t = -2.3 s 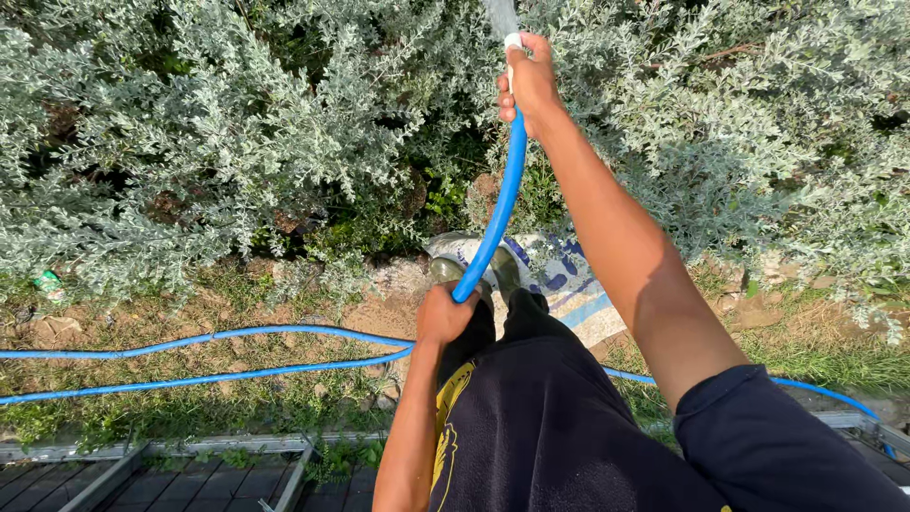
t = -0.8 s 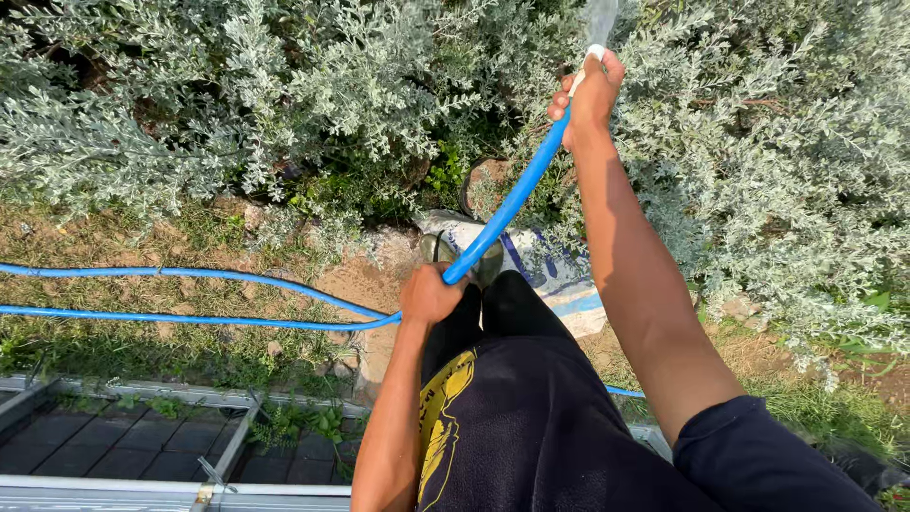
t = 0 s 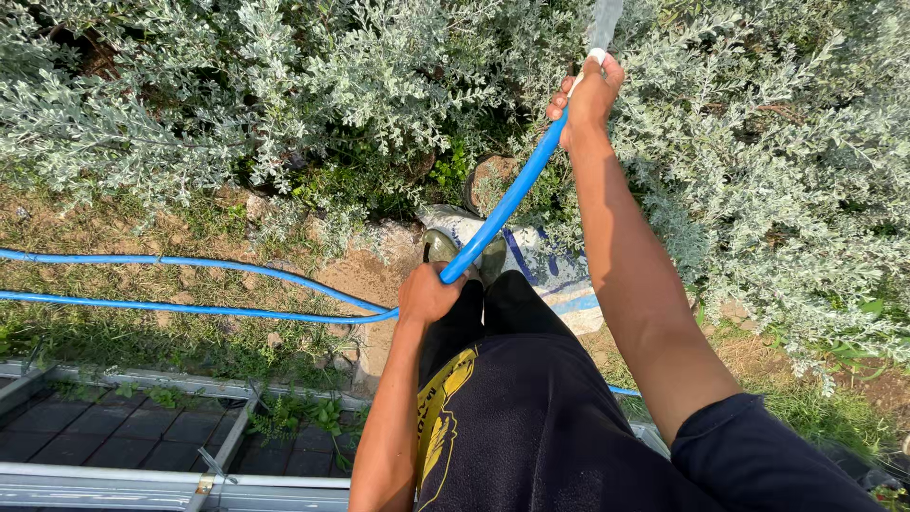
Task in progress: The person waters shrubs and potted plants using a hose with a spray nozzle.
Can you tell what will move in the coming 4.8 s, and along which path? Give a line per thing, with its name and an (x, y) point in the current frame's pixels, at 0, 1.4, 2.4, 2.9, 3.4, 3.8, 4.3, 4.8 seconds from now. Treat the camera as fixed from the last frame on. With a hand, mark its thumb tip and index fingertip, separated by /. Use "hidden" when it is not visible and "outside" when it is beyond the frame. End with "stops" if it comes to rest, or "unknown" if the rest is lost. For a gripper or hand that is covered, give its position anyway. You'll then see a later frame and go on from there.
blue garden hose with white nozzle: (509, 203) (515, 244) (537, 296) (578, 317) (594, 361) (617, 372) (641, 391) (696, 407)
left hand: (464, 276)/(455, 276) (470, 315)/(462, 312) (511, 368)/(500, 370) (561, 383)/(548, 387) (591, 423)/(581, 425) (608, 433)/(598, 432) (625, 454)/(618, 450) (679, 459)/(673, 461)
right hand: (594, 63)/(593, 60) (576, 131)/(577, 128) (558, 187)/(557, 185) (587, 204)/(586, 200) (567, 258)/(568, 251) (592, 269)/(593, 261) (617, 295)/(617, 291) (665, 313)/(662, 306)

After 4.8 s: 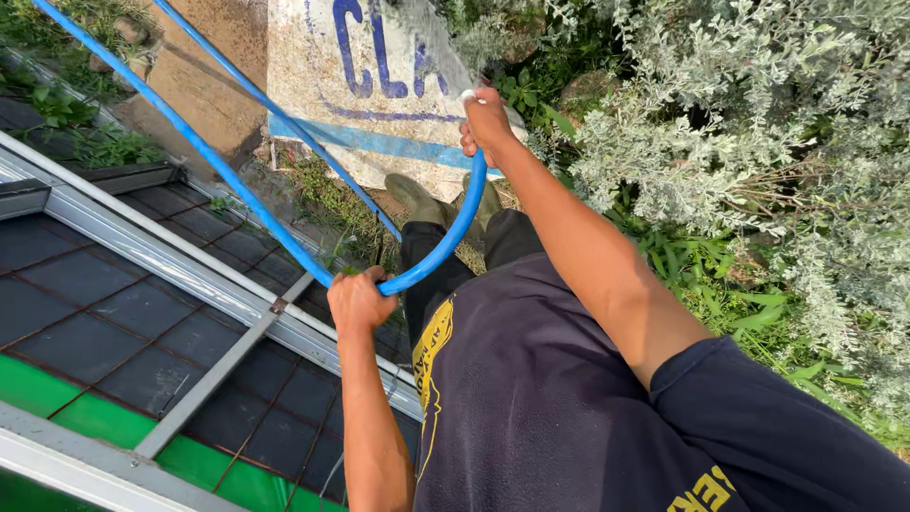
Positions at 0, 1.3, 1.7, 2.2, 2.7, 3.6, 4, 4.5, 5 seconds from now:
blue garden hose with white nozzle: (452, 239) (583, 325) (544, 312) (500, 266) (521, 188) (502, 129) (514, 71) (502, 50) (512, 47)
left hand: (391, 281)/(384, 284) (579, 385)/(571, 389) (526, 376)/(517, 380) (478, 329)/(471, 325) (473, 246)/(464, 248) (438, 172)/(429, 176) (434, 114)/(425, 120) (418, 94)/(413, 102) (437, 93)/(431, 100)
right hand: (465, 100)/(470, 98) (583, 213)/(585, 205) (560, 199)/(562, 197) (534, 155)/(532, 164) (594, 57)/(592, 66) (594, 17)/(601, 20) outside outside outside

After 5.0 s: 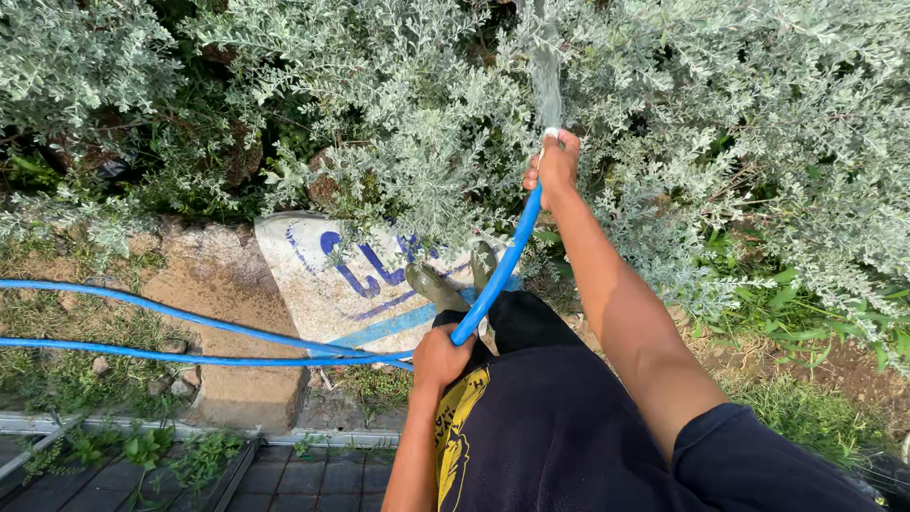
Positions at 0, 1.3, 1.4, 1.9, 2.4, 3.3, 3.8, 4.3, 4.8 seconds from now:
blue garden hose with white nozzle: (505, 267) (520, 263) (520, 272) (581, 301) (644, 337) (700, 366) (711, 361) (727, 374) (731, 391)
left hand: (473, 334)/(467, 334) (497, 331)/(481, 334) (502, 337)/(484, 343) (540, 356)/(526, 353) (593, 389)/(580, 384) (654, 418)/(638, 417) (674, 418)/(658, 426) (683, 427)/(668, 435) (707, 450)/(697, 453)
right hand: (548, 138)/(552, 136) (562, 134)/(563, 131) (564, 138)/(562, 135) (654, 174)/(655, 170) (734, 210)/(732, 205) (775, 237)/(768, 227) (747, 235)/(742, 232) (765, 251)/(759, 246) (727, 278)/(721, 273)

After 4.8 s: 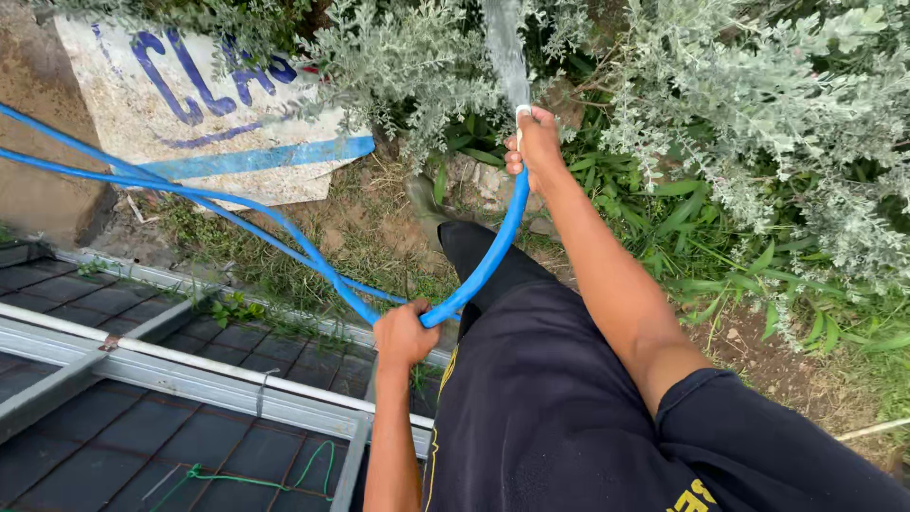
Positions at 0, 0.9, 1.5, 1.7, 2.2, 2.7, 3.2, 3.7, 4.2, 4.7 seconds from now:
blue garden hose with white nozzle: (492, 257) (622, 327) (700, 354) (697, 357) (683, 346) (701, 343) (802, 397) (837, 433) (822, 391) (785, 366)
left hand: (438, 317)/(429, 320) (581, 382)/(572, 390) (699, 416)/(692, 423) (700, 420)/(695, 428) (675, 408)/(671, 415) (685, 400)/(683, 406) (814, 435)/(811, 443) (859, 455)/(855, 459) (849, 449)/(838, 448) (812, 433)/(803, 433)
right hand: (523, 115)/(525, 115) (622, 194)/(621, 190) (658, 243)/(655, 238) (651, 246)/(647, 239) (639, 232)/(635, 224) (669, 239)/(660, 234) (757, 329)/(749, 322) (783, 375)/(773, 366) (772, 299)/(763, 289) (727, 261)/(719, 252)

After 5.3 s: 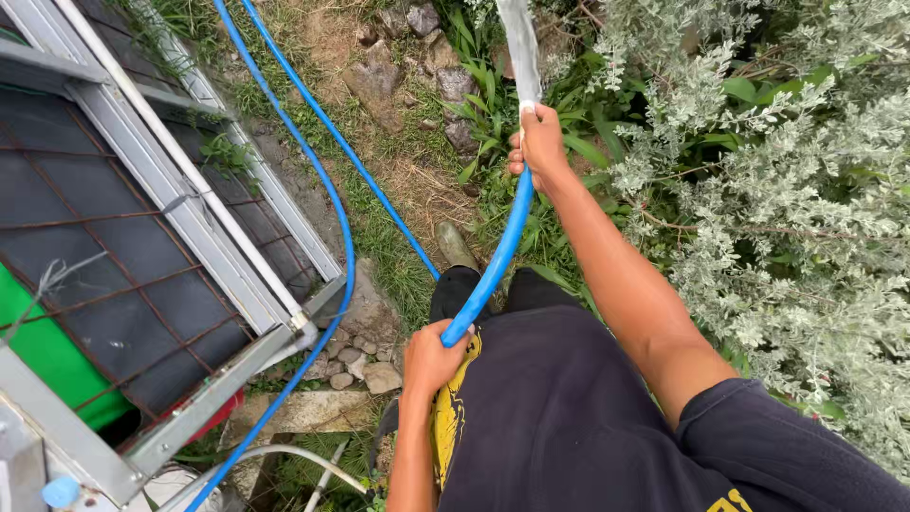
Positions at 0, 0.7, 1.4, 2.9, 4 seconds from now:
blue garden hose with white nozzle: (502, 257) (503, 251) (522, 266) (601, 264) (636, 206)
left hand: (471, 329)/(464, 333) (473, 302)/(462, 310) (499, 315)/(483, 323) (571, 316)/(551, 317) (582, 250)/(565, 254)
right hand: (527, 111)/(525, 104) (541, 147)/(541, 146) (554, 159)/(551, 161) (664, 140)/(657, 139) (738, 102)/(736, 101)

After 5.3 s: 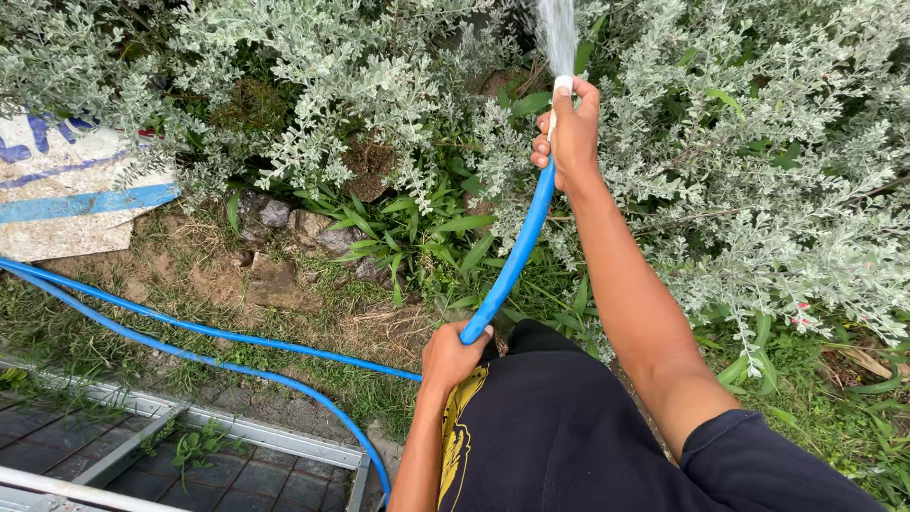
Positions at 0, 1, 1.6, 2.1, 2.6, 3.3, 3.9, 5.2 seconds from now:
blue garden hose with white nozzle: (519, 256) (528, 262) (532, 262) (544, 277) (556, 296) (564, 327) (576, 360) (593, 460)
left hand: (491, 330)/(484, 334) (481, 332)/(471, 342) (483, 334)/(471, 345) (498, 344)/(486, 356) (519, 367)/(507, 372) (545, 395)/(533, 404) (569, 440)/(554, 442) outside
right hand: (564, 90)/(562, 88) (611, 123)/(610, 124) (611, 124)/(612, 123) (620, 140)/(619, 136) (609, 165)/(608, 163) (584, 203)/(581, 204) (581, 237)/(576, 236) (571, 334)/(568, 335)

